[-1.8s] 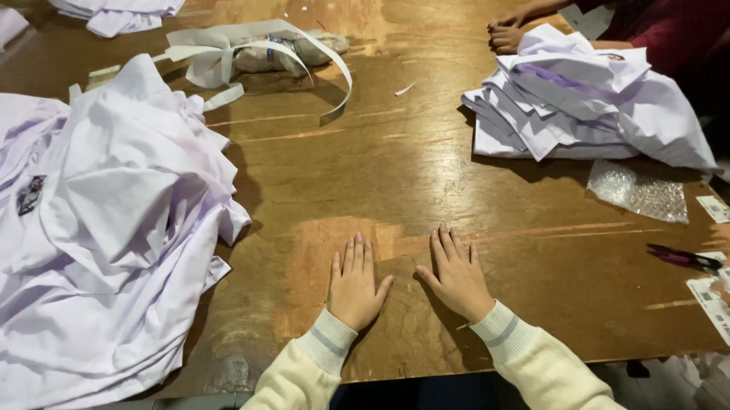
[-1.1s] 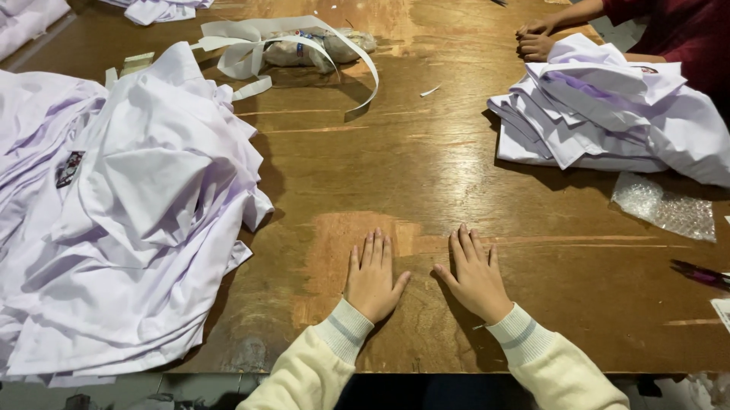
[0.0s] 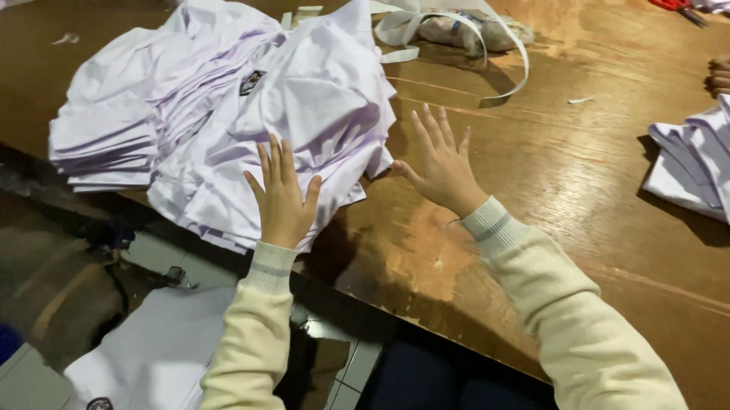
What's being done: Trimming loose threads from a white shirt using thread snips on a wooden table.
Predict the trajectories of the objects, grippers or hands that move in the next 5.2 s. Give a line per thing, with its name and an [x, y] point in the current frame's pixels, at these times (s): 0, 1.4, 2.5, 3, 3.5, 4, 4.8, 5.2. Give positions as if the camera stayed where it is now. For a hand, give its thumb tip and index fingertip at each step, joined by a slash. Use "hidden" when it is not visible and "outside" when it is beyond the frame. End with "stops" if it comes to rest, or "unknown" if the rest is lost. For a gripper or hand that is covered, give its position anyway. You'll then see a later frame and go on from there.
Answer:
white short-sleeved shirt with badge and flag patch: [319, 120] [320, 119] [320, 116] [316, 115] [327, 124] [342, 133] [568, 222] [517, 256]
left hand: [318, 176]/[284, 142] [303, 154]/[308, 135] [320, 161]/[326, 154] [286, 142]/[300, 144] [305, 93]/[281, 72] [312, 50]/[300, 36] [610, 48]/[592, 32] [533, 149]/[524, 165]
right hand: [392, 164]/[412, 113] [382, 103]/[379, 107] [322, 133]/[345, 95] [348, 116]/[351, 111] [346, 142]/[372, 85] [410, 93]/[420, 68] outside [626, 213]/[635, 197]

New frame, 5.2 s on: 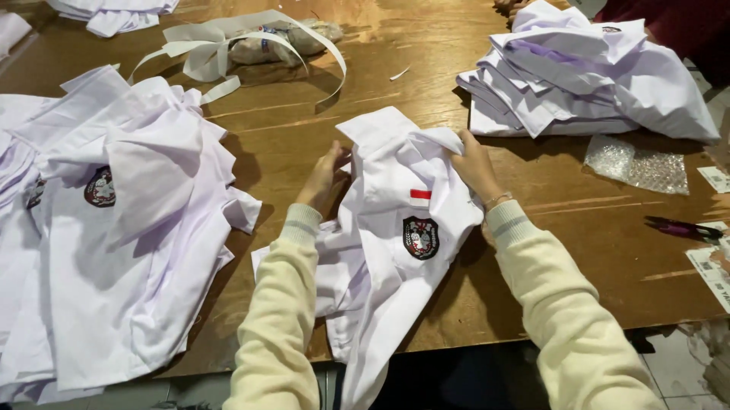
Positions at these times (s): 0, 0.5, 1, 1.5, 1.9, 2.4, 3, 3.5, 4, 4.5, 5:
white short-sleeved shirt with badge and flag patch: [388, 233] [389, 233] [384, 230] [379, 233] [379, 212] [398, 241] [401, 240] [398, 231] [467, 171] [409, 242] [407, 240]
left hand: [341, 138]/[354, 151] [365, 183]/[360, 189] [330, 161]/[318, 149] [336, 182]/[335, 171] [260, 155]/[274, 123] [391, 246]/[375, 208] [355, 189]/[357, 193] [338, 191]/[339, 150] [224, 141]/[209, 145] [311, 182]/[294, 171] [369, 224]/[332, 222]
right hand: [451, 155]/[451, 138] [442, 150]/[454, 140] [444, 169]/[450, 157] [436, 173]/[443, 157] [473, 116]/[477, 97] [446, 167]/[450, 140] [417, 169]/[431, 141] [456, 147]/[454, 132] [463, 113]/[460, 105] [439, 139]/[437, 123] [408, 245]/[418, 203]

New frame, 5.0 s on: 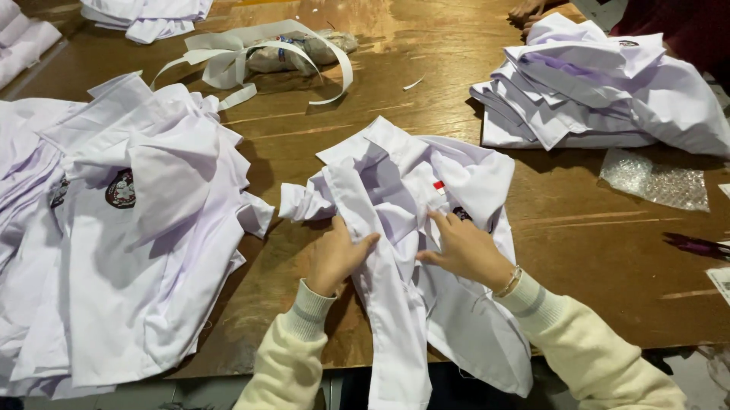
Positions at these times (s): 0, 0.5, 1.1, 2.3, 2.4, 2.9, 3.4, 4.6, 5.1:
white short-sleeved shirt with badge and flag patch: [416, 251] [425, 233] [413, 255] [413, 252] [413, 251] [411, 257] [395, 244] [408, 227] [416, 251]
left hand: [380, 233]/[343, 230] [296, 176]/[302, 161] [293, 228]/[279, 198] [342, 228]/[340, 219] [342, 229]/[344, 224] [359, 240]/[357, 240] [198, 195]/[197, 198] [333, 299]/[335, 299] [330, 323]/[323, 321]
right hand: [418, 256]/[429, 215] [530, 139]/[520, 126] [369, 172]/[376, 168] [326, 192]/[359, 176] [331, 189]/[359, 174] [334, 185]/[349, 187] [434, 106]/[432, 110] [436, 45]/[428, 39] [384, 146]/[388, 130]

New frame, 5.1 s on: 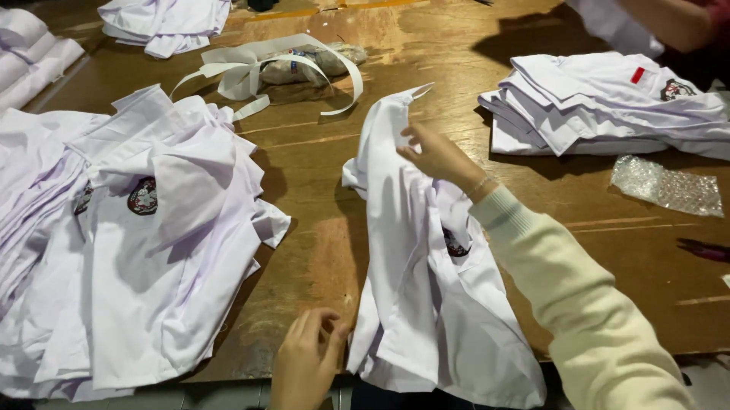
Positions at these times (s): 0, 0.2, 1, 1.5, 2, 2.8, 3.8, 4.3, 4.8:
white short-sleeved shirt with badge and flag patch: [428, 256] [428, 253] [421, 256] [422, 259] [423, 239] [428, 235] [415, 247] [422, 254] [417, 256]
left hand: [345, 326]/[338, 324] [422, 348]/[389, 317] [465, 407]/[481, 364] [342, 172]/[334, 157] [293, 152]/[292, 139] [429, 256]/[423, 218] [480, 170]/[453, 169] [413, 171]/[415, 163] [431, 165]/[426, 161]
right hand: [396, 152]/[400, 137] [443, 253]/[463, 238] [485, 327]/[481, 305] [481, 202]/[485, 184] [496, 159]/[491, 139] [477, 210]/[476, 180] [535, 159]/[552, 130] [580, 137]/[589, 132] [537, 176]/[571, 138]

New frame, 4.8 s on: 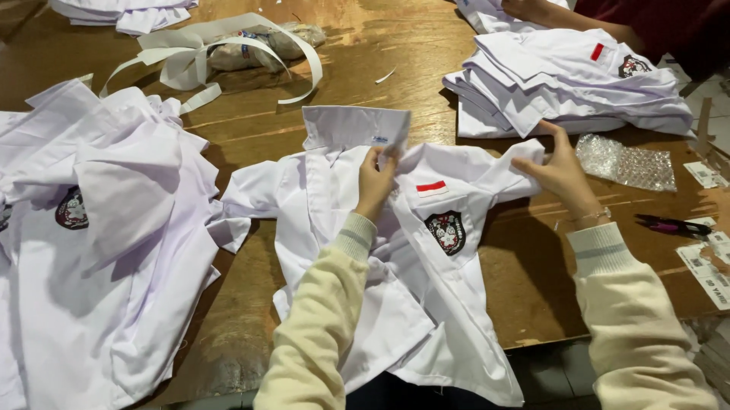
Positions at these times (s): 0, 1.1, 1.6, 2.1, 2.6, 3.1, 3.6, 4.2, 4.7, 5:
black and magenta thread snips: [672, 227] [654, 228] [595, 182] [426, 159] [409, 163] [412, 171] [426, 163] [407, 177] [402, 190] [419, 168]
left hand: [398, 155]/[394, 151] [386, 173]/[370, 144] [402, 189]/[392, 150] [404, 193]/[392, 158] [394, 174]/[391, 152] [399, 178]/[395, 156] [392, 179]/[395, 159] [392, 172]/[384, 177] [396, 170]/[394, 170] [392, 171]/[393, 172]
right hand: [506, 162]/[538, 121] [646, 232]/[654, 211] [600, 193]/[598, 190] [416, 167]/[423, 149] [401, 171]/[404, 155] [396, 174]/[402, 169] [410, 168]/[409, 174] [397, 181]/[396, 179] [386, 198]/[388, 183] [410, 179]/[408, 160]

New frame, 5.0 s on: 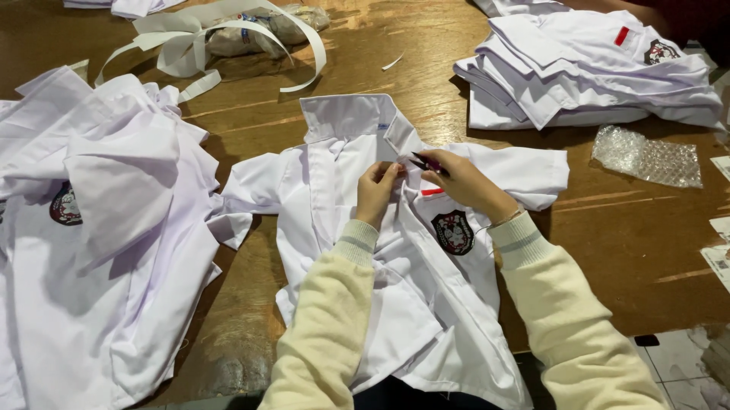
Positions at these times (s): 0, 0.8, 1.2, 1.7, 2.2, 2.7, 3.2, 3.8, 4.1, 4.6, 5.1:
black and magenta thread snips: [430, 164] [420, 164] [418, 163] [418, 164] [429, 159] [451, 166] [429, 190] [432, 189] [438, 186] [425, 200] [416, 203]
left hand: [401, 165]/[402, 166] [402, 162]/[403, 163] [402, 164]/[403, 164] [405, 165]/[407, 165] [393, 165]/[394, 164] [386, 159]/[389, 161] [405, 169]/[410, 166] [403, 204]/[399, 187] [402, 201]/[406, 199] [400, 209]/[406, 178] [396, 212]/[407, 177]
right hand: [420, 175]/[418, 154] [417, 169]/[418, 153] [418, 167]/[418, 156] [422, 165]/[418, 158] [424, 164]/[424, 148] [450, 146]/[442, 137] [421, 174]/[414, 163] [426, 173]/[422, 161] [429, 169]/[426, 158] [417, 210]/[415, 194] [412, 215]/[411, 195]

